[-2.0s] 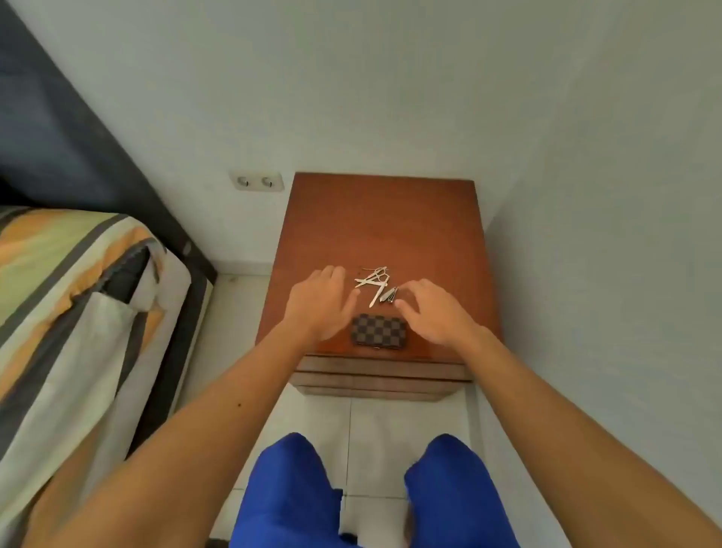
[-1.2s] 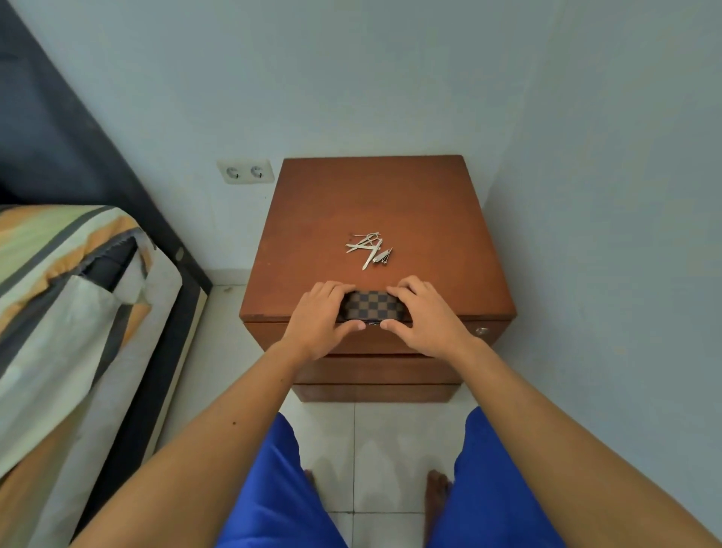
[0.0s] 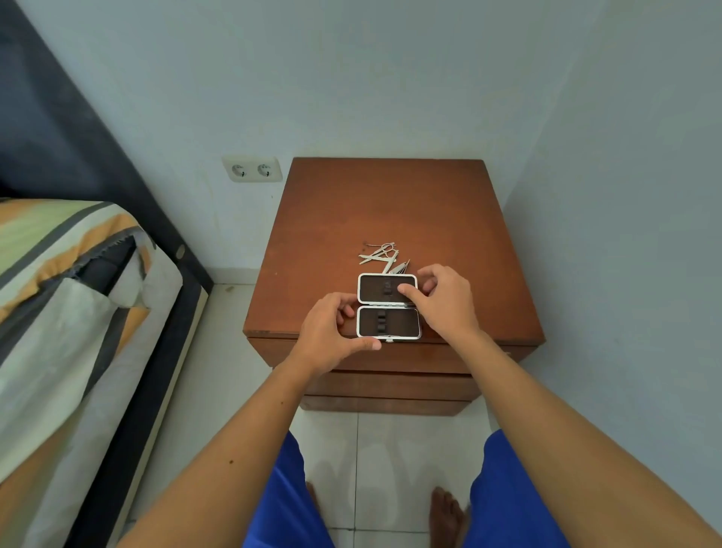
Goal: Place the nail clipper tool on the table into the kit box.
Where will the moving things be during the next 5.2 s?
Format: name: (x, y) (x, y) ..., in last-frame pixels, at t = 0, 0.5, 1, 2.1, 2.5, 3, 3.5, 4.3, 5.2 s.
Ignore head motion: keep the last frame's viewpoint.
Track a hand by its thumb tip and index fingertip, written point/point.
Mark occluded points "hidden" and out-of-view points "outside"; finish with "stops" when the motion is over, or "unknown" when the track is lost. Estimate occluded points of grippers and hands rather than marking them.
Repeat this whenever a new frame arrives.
silver nail clipper: (404, 268) (404, 268) (404, 268) (404, 268) (400, 274) (415, 283) (389, 308) (390, 319) (388, 319)
left hand: (381, 344)/(360, 300) (375, 281)/(367, 271) (360, 309)/(345, 308) (348, 308)/(342, 301) (354, 298)/(353, 279) (354, 300)/(353, 279) (353, 302)/(352, 281) (354, 300)/(352, 278) (373, 343)/(352, 280)
right hand: (402, 284)/(417, 277) (410, 331)/(422, 326) (425, 317)/(426, 323) (410, 276)/(407, 272) (405, 278)/(401, 273) (407, 274)/(402, 269) (380, 299)/(390, 291) (390, 334)/(387, 306) (401, 280)/(397, 275)

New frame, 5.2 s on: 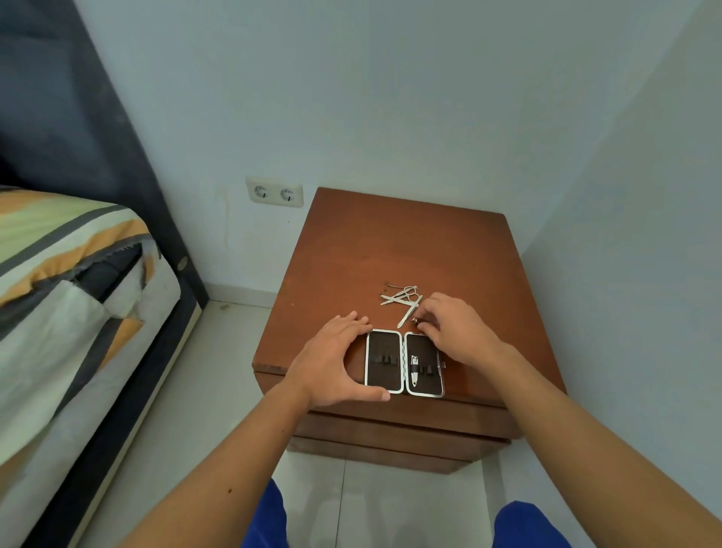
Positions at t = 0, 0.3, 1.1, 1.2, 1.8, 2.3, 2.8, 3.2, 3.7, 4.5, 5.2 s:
silver nail clipper: (419, 319) (423, 324) (428, 346) (428, 347) (425, 358) (427, 366) stops
slim metal cuticle pusher: (408, 313) (408, 313) (408, 313) (408, 313) (408, 313) (408, 313) (408, 313) (408, 309) (403, 308) (383, 347) (383, 355)
right hand: (419, 323)/(415, 318) (416, 326)/(421, 310) (411, 346)/(423, 335) (413, 343)/(422, 333) (418, 367)/(418, 342) (424, 380)/(421, 351) (409, 305)/(417, 292) (397, 314)/(414, 291) (402, 303)/(410, 285) (382, 344)/(384, 318) (380, 366)/(381, 327)

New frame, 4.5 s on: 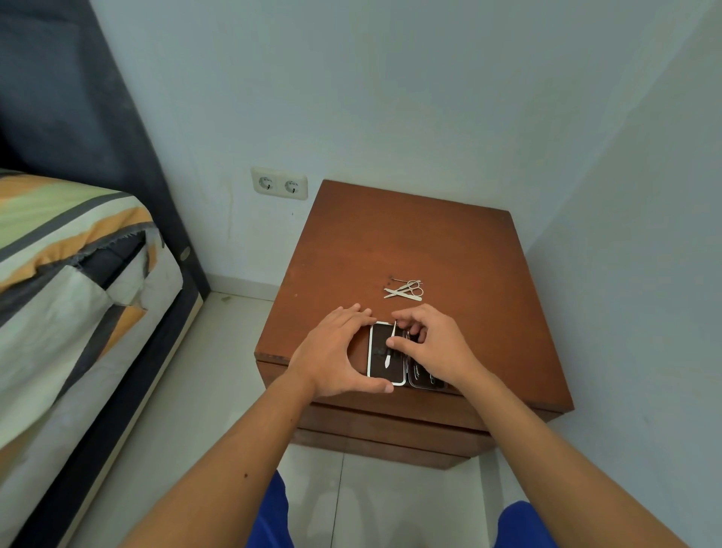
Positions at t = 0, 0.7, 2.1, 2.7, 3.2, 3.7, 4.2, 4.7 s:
flat metal nail file: (403, 294) (403, 294) (403, 294) (411, 308) (416, 317) (415, 314) (424, 288) (420, 321)
right hand: (389, 342)/(391, 315) (387, 364)/(388, 325) (439, 303)/(441, 301) (415, 312)/(413, 309) (423, 312)/(422, 306) (426, 317)/(427, 318) (428, 309)/(429, 299) (422, 309)/(418, 303)

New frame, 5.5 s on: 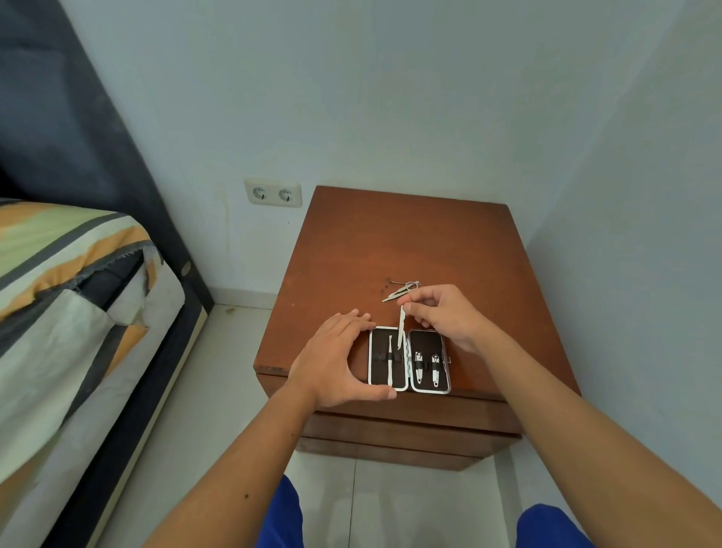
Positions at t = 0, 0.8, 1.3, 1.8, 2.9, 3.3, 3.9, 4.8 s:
flat metal nail file: (400, 327) (399, 344) (399, 354) (399, 360) stops
small metal scissors: (404, 290) (404, 290) (404, 290) (404, 290) (404, 290) (383, 301) (420, 302) (435, 316)
right hand: (406, 309)/(399, 306) (394, 345)/(390, 322) (395, 363)/(393, 331) (399, 338)/(399, 324) (400, 300)/(397, 285) (386, 307)/(392, 296) (427, 304)/(431, 302) (438, 304)/(436, 299)

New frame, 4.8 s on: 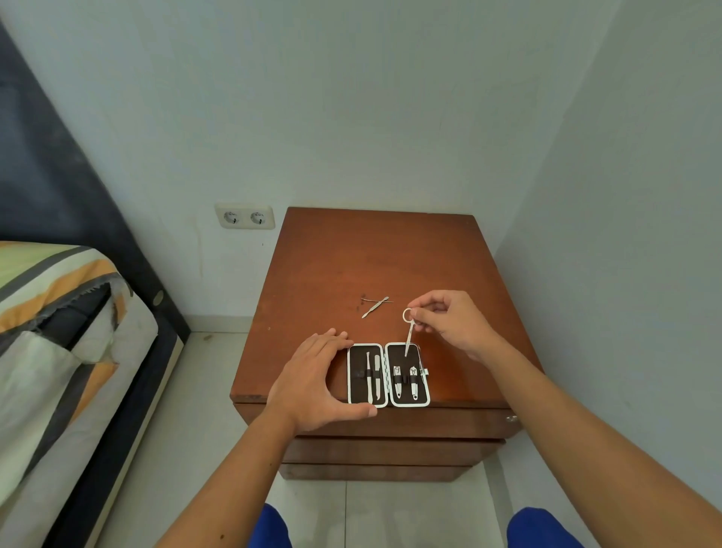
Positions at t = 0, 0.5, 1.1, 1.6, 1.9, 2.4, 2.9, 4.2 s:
small metal scissors: (410, 329) (404, 350) (402, 357) (403, 363) (404, 368) stops
right hand: (412, 317)/(410, 312) (401, 335)/(400, 332) (401, 379)/(395, 329) (401, 381)/(393, 330) (402, 390)/(394, 339) (401, 399)/(396, 355) (385, 304)/(374, 301) (386, 316)/(379, 309)

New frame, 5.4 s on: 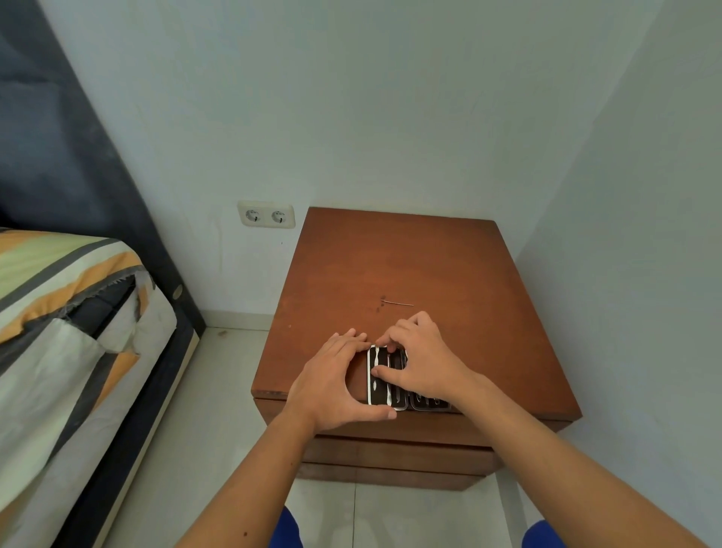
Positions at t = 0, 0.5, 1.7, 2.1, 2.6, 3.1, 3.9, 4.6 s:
thin metal ear pick: (397, 303) (397, 303) (396, 309) (394, 355) (384, 359) (381, 360) (382, 375) (383, 382)
right hand: (373, 368)/(376, 344) (376, 390)/(374, 357) (412, 311)/(409, 309) (405, 336)/(396, 346) (391, 339)/(384, 351) (382, 346)/(374, 343) (378, 391)/(379, 357) (427, 353)/(418, 340)

